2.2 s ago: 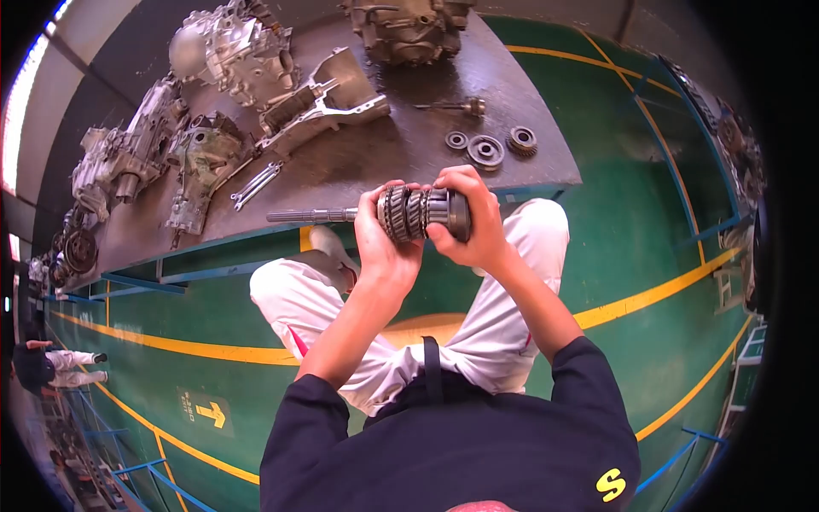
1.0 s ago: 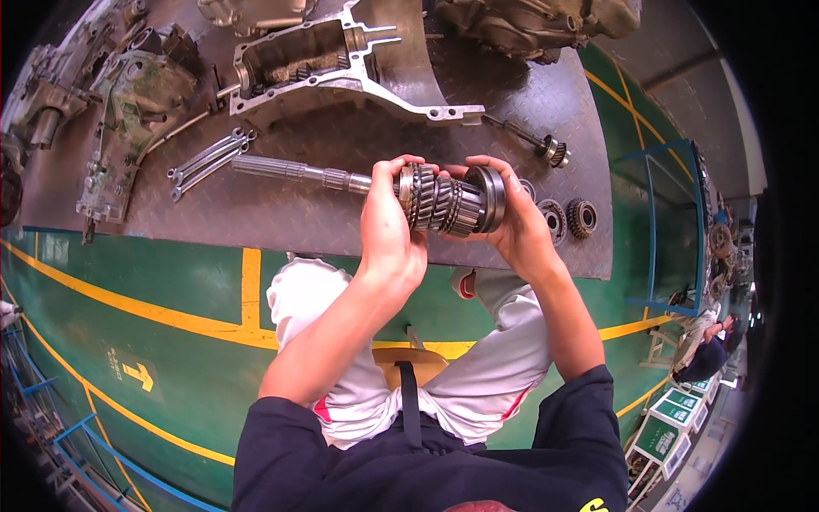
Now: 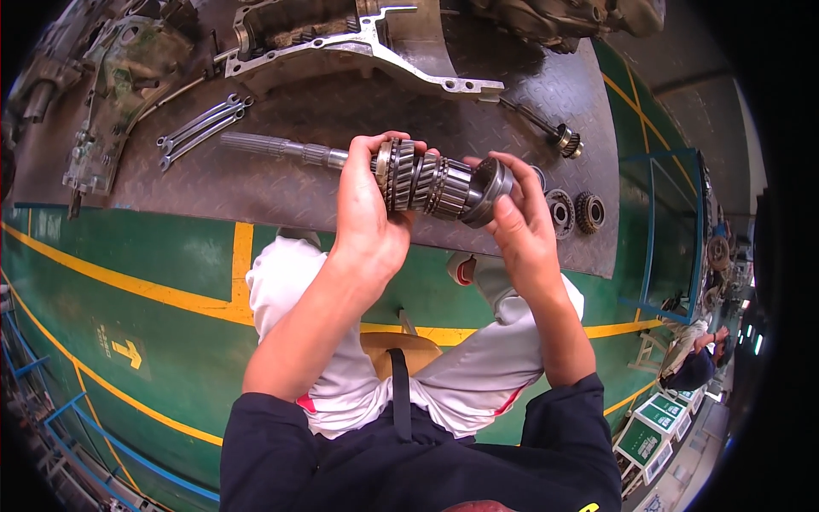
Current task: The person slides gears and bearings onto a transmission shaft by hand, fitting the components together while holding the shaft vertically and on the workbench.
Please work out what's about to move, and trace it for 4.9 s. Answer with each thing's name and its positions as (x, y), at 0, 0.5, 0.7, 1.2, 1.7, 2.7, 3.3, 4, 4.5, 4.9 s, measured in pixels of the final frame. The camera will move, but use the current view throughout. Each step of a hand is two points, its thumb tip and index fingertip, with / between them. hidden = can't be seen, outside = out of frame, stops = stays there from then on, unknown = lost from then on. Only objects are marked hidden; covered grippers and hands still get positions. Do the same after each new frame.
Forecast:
long splined shaft with gear cluster: (395, 174) (398, 175) (398, 177) (402, 178) (401, 178) (405, 179) (408, 180) (413, 183) stops
steel synchronizer sleeve ring: (486, 193) (475, 203) (475, 204) (474, 205) (472, 218) (474, 219) (474, 221) (481, 213) stops
left hand: (380, 135)/(403, 134) (380, 137)/(405, 137) (379, 137)/(405, 137) (383, 138)/(404, 139) (385, 140)/(408, 140) (388, 139)/(408, 140) (394, 140)/(415, 145) stops
right hand: (504, 193)/(494, 155) (464, 247)/(484, 161) (463, 246)/(485, 161) (459, 247)/(485, 162) (456, 247)/(479, 184) (457, 248)/(483, 186) (460, 246)/(481, 191) (463, 249)/(494, 167) (487, 205)/(486, 176) (500, 183)/(472, 188)

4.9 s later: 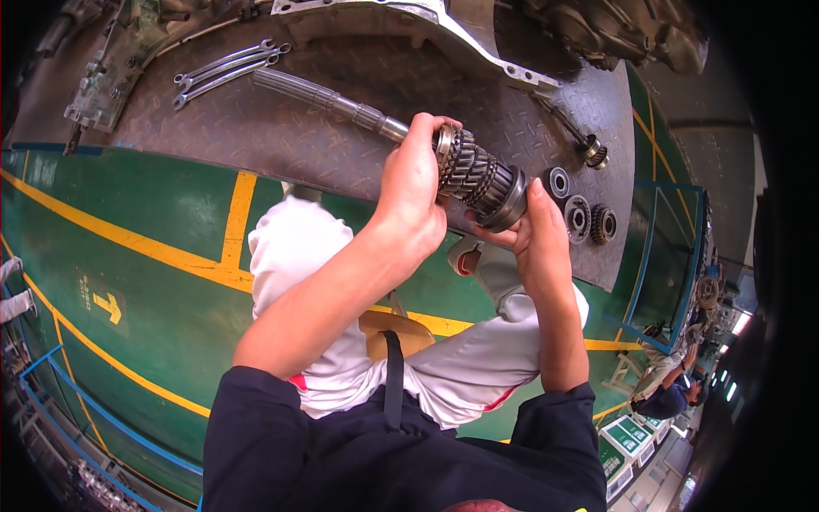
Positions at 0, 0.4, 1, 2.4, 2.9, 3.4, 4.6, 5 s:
long splined shaft with gear cluster: (454, 160) (458, 161) (466, 164) (493, 175) (480, 180) (433, 155) (354, 97) (332, 90)
steel synchronizer sleeve ring: (505, 204) (509, 208) (516, 211) (522, 225) (511, 221) (477, 177) (393, 101) (371, 90)
short input shaft with gear: (584, 143) (584, 143) (584, 143) (584, 143) (584, 143) (584, 143) (572, 136) (618, 156)
left hand: (436, 118)/(455, 126) (440, 117)/(459, 126) (449, 121)/(468, 134) (479, 139)/(494, 156) (469, 138)/(486, 151) (429, 118)/(453, 122) (341, 70)/(372, 58) (314, 65)/(349, 47)
right hand: (534, 176)/(501, 177) (541, 172)/(486, 184) (537, 176)/(482, 192) (534, 181)/(474, 202) (534, 185)/(469, 208) (471, 223)/(483, 167) (566, 156)/(582, 130) (605, 162)/(620, 157)

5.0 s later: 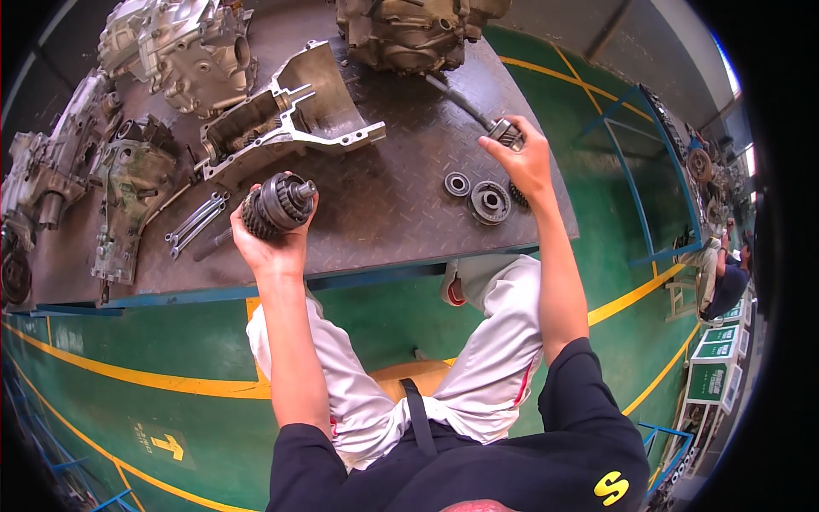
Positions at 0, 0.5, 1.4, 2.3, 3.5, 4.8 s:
long splined shaft with gear cluster: (261, 214) (255, 220) (271, 200) (433, 138) (431, 155) (403, 152)
steel synchronizer sleeve ring: (284, 202) (275, 208) (314, 201) (434, 182) (438, 195) (417, 193)
short input shaft with gear: (495, 127) (498, 136) (358, 205) hidden hidden hidden
left hand: (244, 203)/(256, 182) (235, 209)/(249, 189) (245, 169)/(274, 157) (441, 102)/(441, 114) (436, 150)/(439, 130) (393, 145)/(387, 114)
right hand: (483, 141)/(499, 126) (477, 148)/(503, 119) (360, 230)/(360, 181) (382, 192)/(396, 157) (400, 214)/(401, 159) (508, 198)/(523, 165)

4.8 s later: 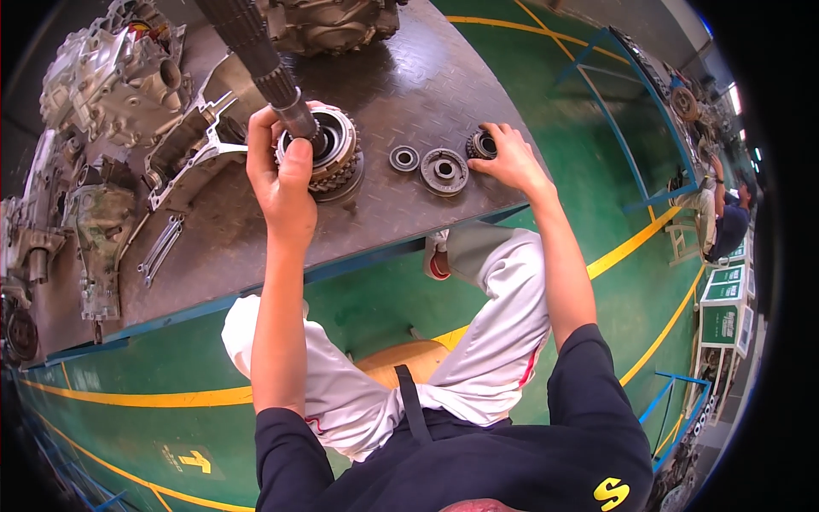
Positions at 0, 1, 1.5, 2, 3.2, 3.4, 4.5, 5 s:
long splined shaft with gear cluster: (317, 142) (306, 141) (321, 137) (316, 131) (354, 137) (361, 133) (311, 116) (290, 131)
steel synchronizer sleeve ring: (342, 183) (334, 181) (345, 179) (341, 175) (362, 185) (368, 184) (334, 159) (325, 170)
round synchronizer hub: (444, 170) (444, 170) (444, 170) (444, 170) (444, 170) (444, 170) (451, 160) (457, 141)
left hand: (300, 139)/(296, 105) (260, 132)/(292, 105) (278, 130)/(303, 105) (273, 127)/(292, 100) (318, 131)/(334, 100) (328, 126)/(344, 98) (264, 115)/(293, 89) (247, 132)/(276, 103)
right hand: (474, 163)/(486, 125) (468, 139)/(476, 128) (441, 197)/(437, 148) (441, 174)/(446, 157) (427, 187)/(439, 146) (429, 186)/(440, 146) (441, 156)/(435, 137) (464, 129)/(459, 112)

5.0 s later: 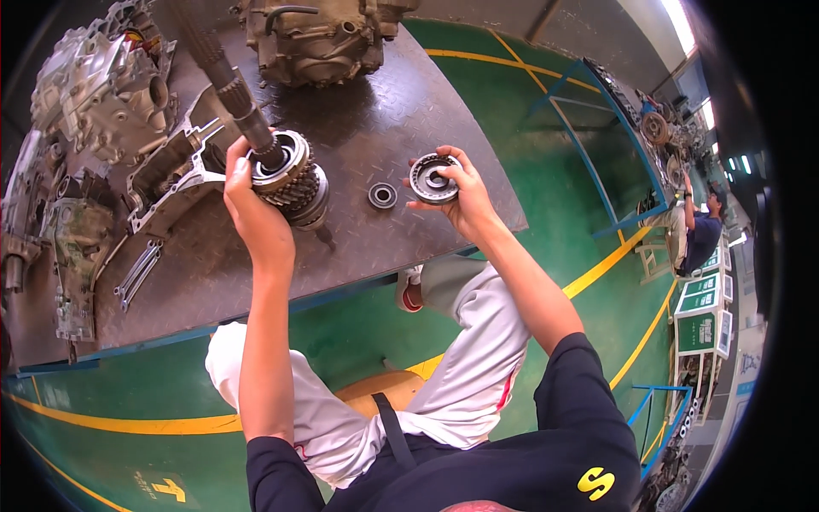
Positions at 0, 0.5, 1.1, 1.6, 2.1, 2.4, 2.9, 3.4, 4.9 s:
long splined shaft with gear cluster: (279, 164) (315, 165) (361, 165) (379, 177) (386, 171) (386, 167) (370, 163) (349, 122) (336, 149)
steel synchronizer sleeve ring: (311, 205) (328, 210) hidden hidden hidden hidden hidden hidden hidden
round synchronizer hub: (435, 178) (453, 142) (589, 9) (656, 89) outside outside outside (336, 140) (318, 168)
left hand: (237, 163)/(266, 134) (275, 163)/(304, 136) (327, 160)/(350, 143) (345, 172)/(366, 154) (350, 165)/(372, 148) (353, 160)/(373, 145) (318, 149)/(360, 142) (276, 142)/(331, 117) (249, 153)/(302, 117)
right hand: (442, 166)/(437, 149) (476, 122)/(465, 94) (600, 0)/outside (668, 94)/(628, 15) outside outside outside (372, 101)/(342, 92) (319, 192)/(324, 114)

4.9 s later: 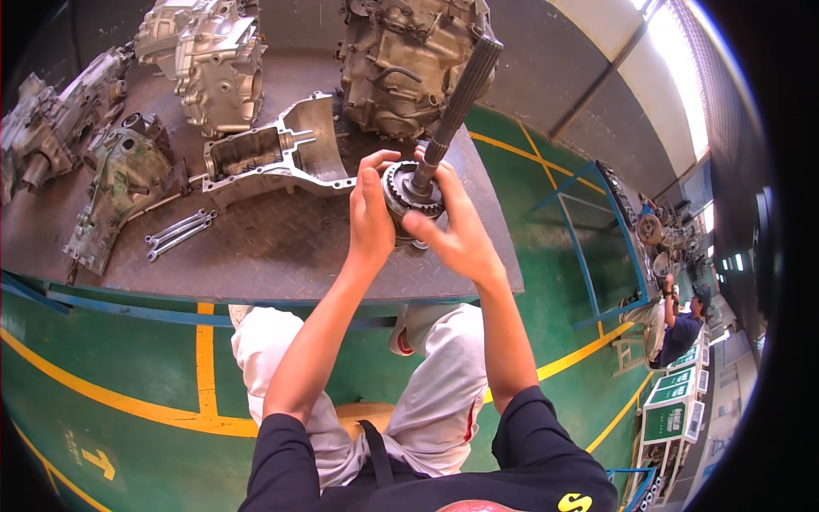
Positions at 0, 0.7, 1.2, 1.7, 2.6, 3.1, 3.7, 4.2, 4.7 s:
long splined shaft with gear cluster: (418, 187) (421, 182) (378, 178) (362, 186) (393, 184) (407, 184) (399, 180) (413, 182) (411, 177)
steel synchronizer sleeve ring: hidden hidden (382, 227) (377, 231) (391, 232) (401, 230) (398, 224) (407, 222) (405, 221)
round synchronizer hub: (413, 193) (419, 191) (382, 183) (366, 193) (394, 189) (407, 190) (400, 186) (414, 189) (409, 184)
small helical gear: (482, 248) (482, 248) (482, 248) (468, 248) (524, 112) (499, 5) (463, 19) (470, 32) (428, 129)
left hand: (363, 166)/(396, 157) (394, 170)/(407, 161) (347, 161)/(367, 147) (332, 170)/(345, 150) (363, 173)/(385, 162) (379, 176)/(397, 164) (370, 175)/(386, 159) (384, 175)/(397, 160) (374, 170)/(394, 156)
right hand: (409, 210)/(419, 160) (396, 231)/(426, 156) (377, 246)/(394, 192) (454, 248)/(472, 223) (501, 139)/(511, 89) outside (493, 6)/(460, 3) (498, 8)/(474, 13) (415, 123)/(436, 100)

